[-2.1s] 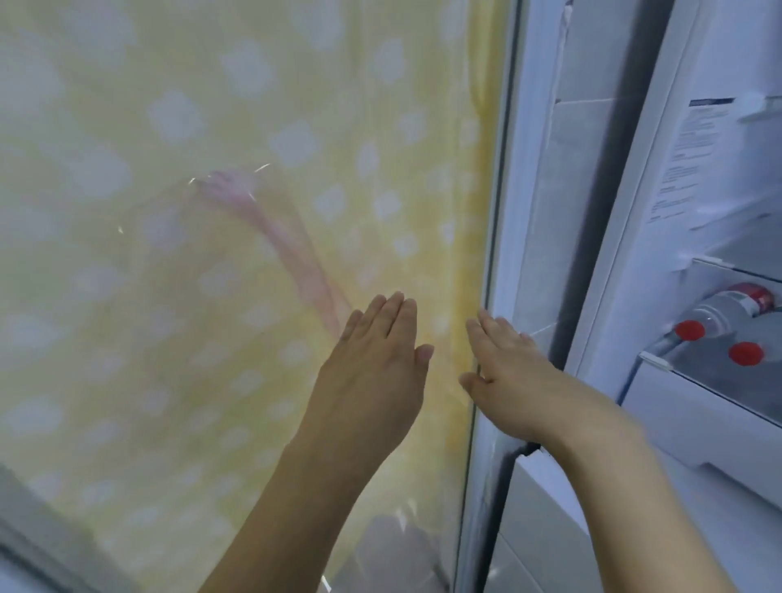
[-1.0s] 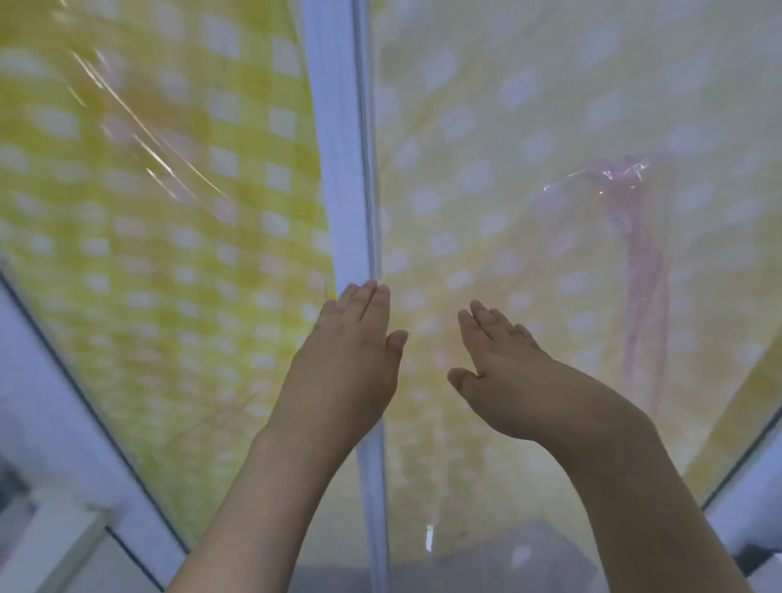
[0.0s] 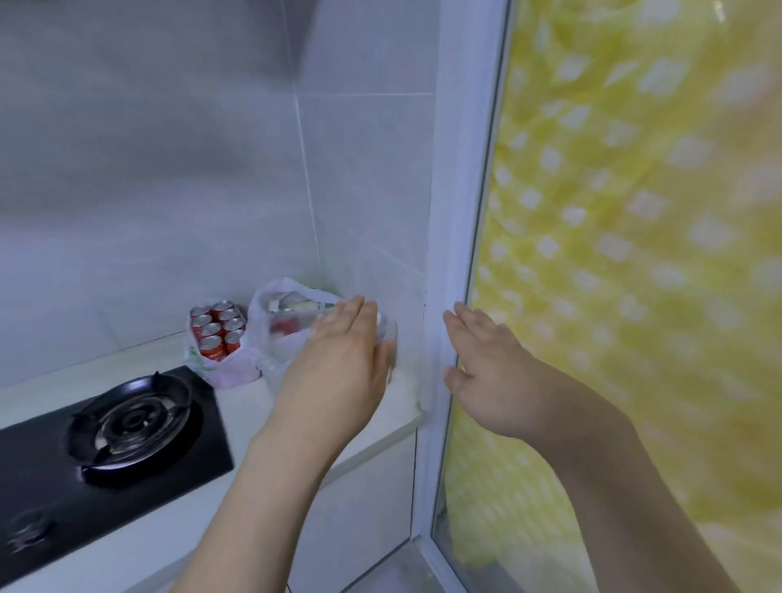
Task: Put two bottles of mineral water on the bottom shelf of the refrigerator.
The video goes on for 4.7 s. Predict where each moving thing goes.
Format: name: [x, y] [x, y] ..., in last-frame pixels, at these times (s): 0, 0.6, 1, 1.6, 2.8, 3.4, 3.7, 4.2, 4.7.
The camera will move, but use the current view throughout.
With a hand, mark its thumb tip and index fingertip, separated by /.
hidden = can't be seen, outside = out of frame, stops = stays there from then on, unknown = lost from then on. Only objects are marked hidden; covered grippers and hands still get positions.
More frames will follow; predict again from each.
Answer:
green-capped water bottle: hidden [338, 350] [338, 350] [328, 349] [292, 340] [241, 244] [237, 259] [209, 261] [103, 298]
red-capped water bottle with landscape label: hidden [350, 338] [350, 338] [346, 339] [313, 318] [299, 245] [295, 250] [263, 250] [173, 278]
left hand: [387, 332]/[372, 290] [331, 278]/[320, 262] [319, 300]/[311, 296] [325, 330]/[315, 337] [299, 318]/[290, 319] [222, 196]/[221, 209] [222, 204]/[222, 219] [189, 205]/[188, 217] [48, 225]/[50, 244]
right hand: [444, 354]/[445, 299] [377, 292]/[367, 266] [352, 301]/[345, 287] [343, 317]/[343, 319] [306, 297]/[308, 296] [295, 195]/[298, 199] [279, 197]/[288, 207] [238, 197]/[247, 206] [124, 217]/[136, 229]

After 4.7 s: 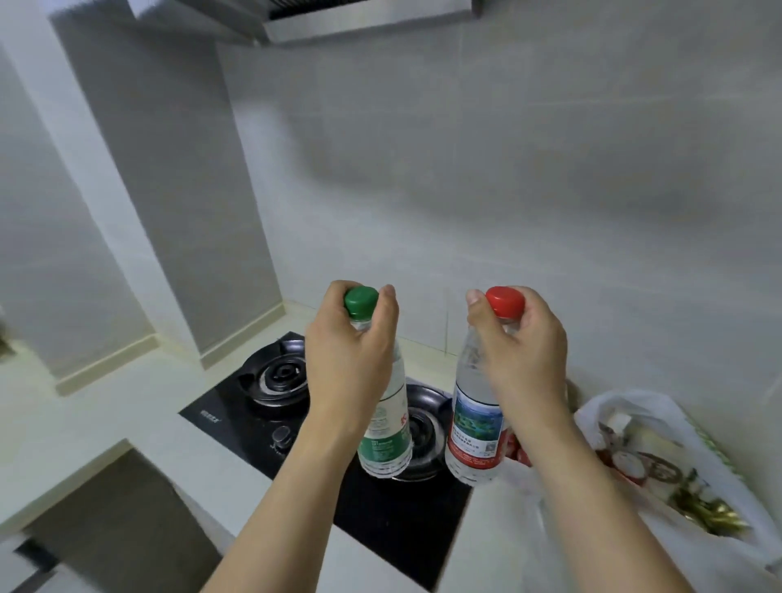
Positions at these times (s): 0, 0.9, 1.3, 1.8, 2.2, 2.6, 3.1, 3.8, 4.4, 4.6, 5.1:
green-capped water bottle: [381, 397] outside outside hidden hidden hidden hidden hidden hidden hidden hidden
red-capped water bottle with landscape label: [481, 397] [93, 466] outside hidden hidden hidden hidden hidden hidden hidden hidden
left hand: [387, 281]/[380, 302] outside outside unknown
right hand: [473, 289]/[481, 306] [7, 360]/[44, 378] outside unknown

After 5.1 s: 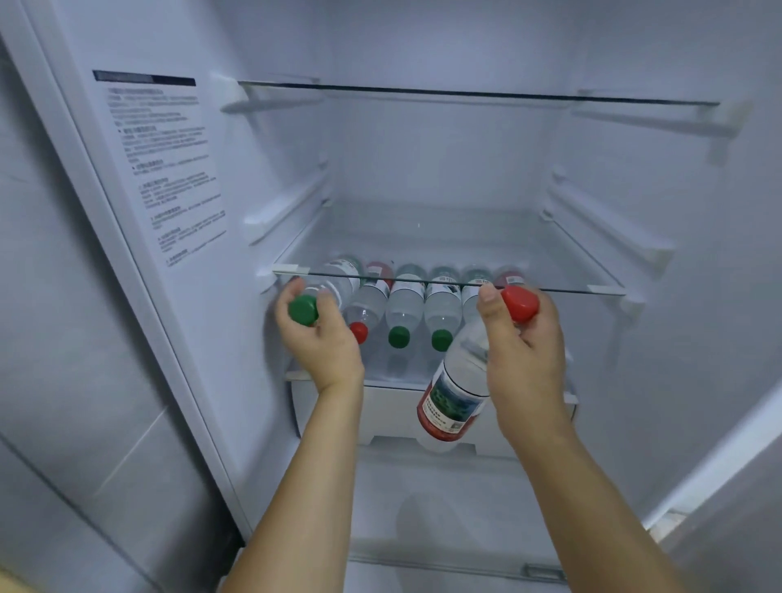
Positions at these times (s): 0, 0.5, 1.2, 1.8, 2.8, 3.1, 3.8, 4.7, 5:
green-capped water bottle: [329, 287] [355, 265] stops
red-capped water bottle with landscape label: [464, 377] [460, 368] [452, 349] [447, 328] [393, 296] [388, 285] [391, 267] stops
left hand: [319, 293]/[299, 280] [351, 288]/[342, 288] [424, 403]/[428, 346] [414, 340]/[415, 288] [376, 290]/[384, 271] [372, 288]/[376, 276] [370, 288]/[378, 270] [365, 306]/[353, 277] [345, 328]/[331, 293]
right hand: [487, 283]/[493, 290] [485, 285]/[490, 296] [495, 279]/[504, 284] [485, 337]/[497, 331] [383, 348]/[397, 315] [377, 338]/[395, 301] [389, 305]/[394, 288] [391, 323]/[411, 291] [388, 341]/[409, 302]

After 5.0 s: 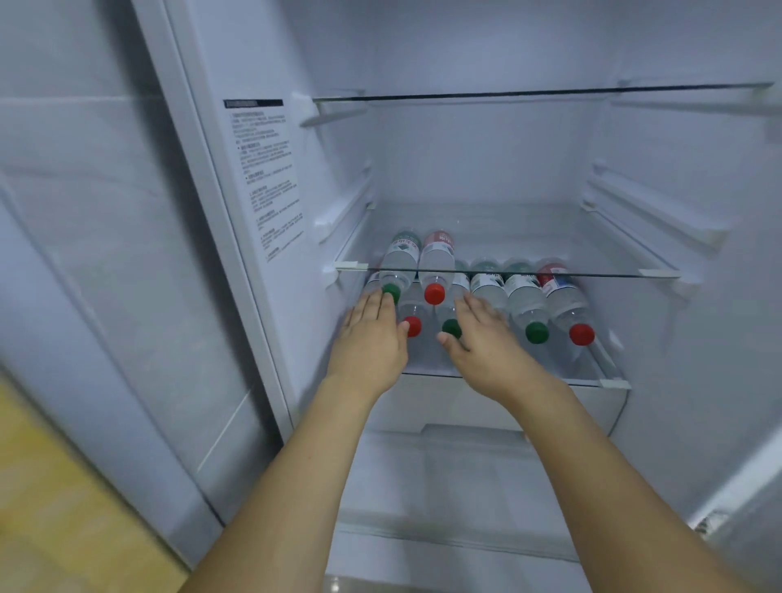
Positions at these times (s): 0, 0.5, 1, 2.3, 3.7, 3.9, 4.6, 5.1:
left hand: [401, 319]/[385, 288] [365, 345]/[344, 302] [280, 418]/[248, 358] unknown
right hand: [442, 329]/[459, 293] [408, 356]/[421, 302] [360, 416]/[365, 346] unknown

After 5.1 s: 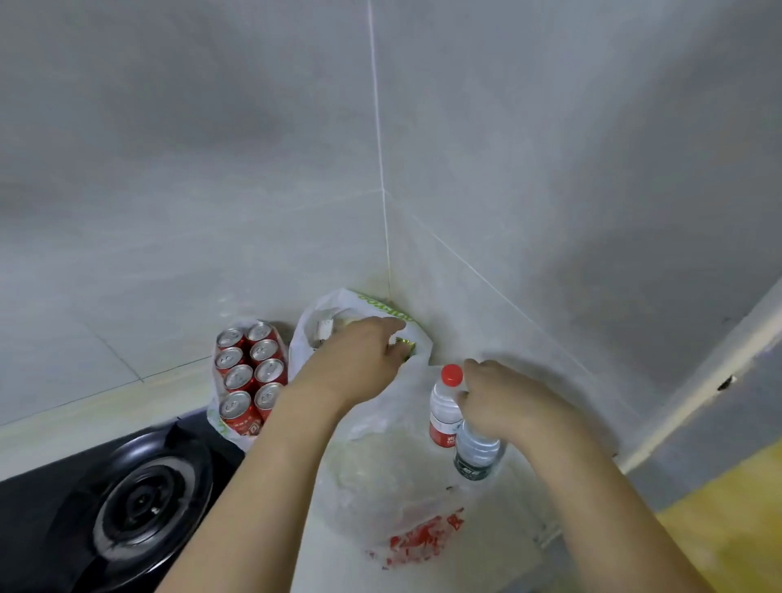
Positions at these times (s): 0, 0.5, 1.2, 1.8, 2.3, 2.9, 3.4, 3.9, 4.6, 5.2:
red-capped water bottle with red and white label: [447, 407] [447, 407] [447, 408] [437, 411] [385, 404] [248, 391] [21, 577] outside hidden hidden
white-capped water bottle with dark green label: [479, 444] [473, 445] [473, 443] [470, 439] [452, 403] [387, 352] [233, 440] outside hidden hidden
left hand: [405, 338]/[401, 329] [440, 365]/[446, 349] [449, 388]/[455, 370] [438, 399]/[435, 382] [392, 356]/[377, 356] [153, 248]/[180, 270] outside unknown
right hand: [464, 384]/[469, 385] [463, 404]/[468, 396] [485, 417]/[487, 409] [472, 408]/[479, 404] [445, 364]/[461, 357] [366, 222]/[388, 233] [140, 302]/[170, 306] outside unknown

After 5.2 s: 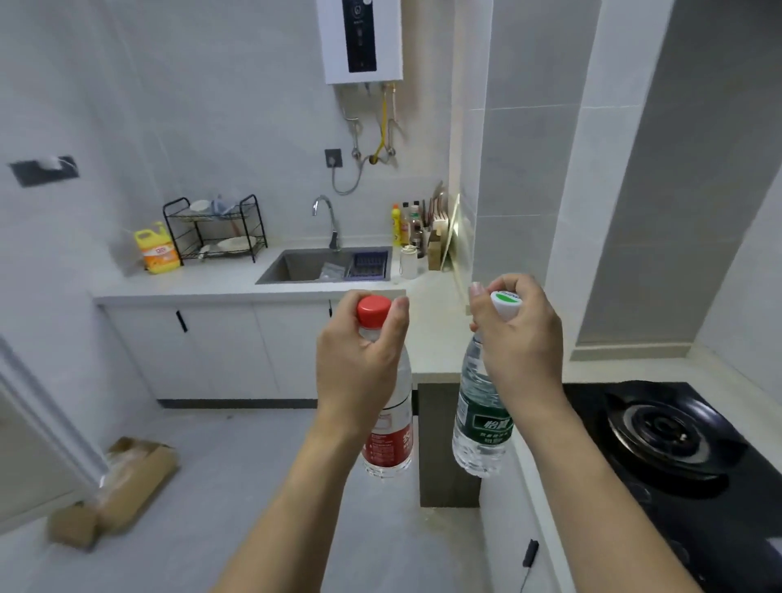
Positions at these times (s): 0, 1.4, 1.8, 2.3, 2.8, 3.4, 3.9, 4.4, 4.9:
white-capped water bottle with dark green label: [486, 395] outside outside outside hidden hidden hidden outside outside
right hand: [477, 281]/[486, 291] outside unknown

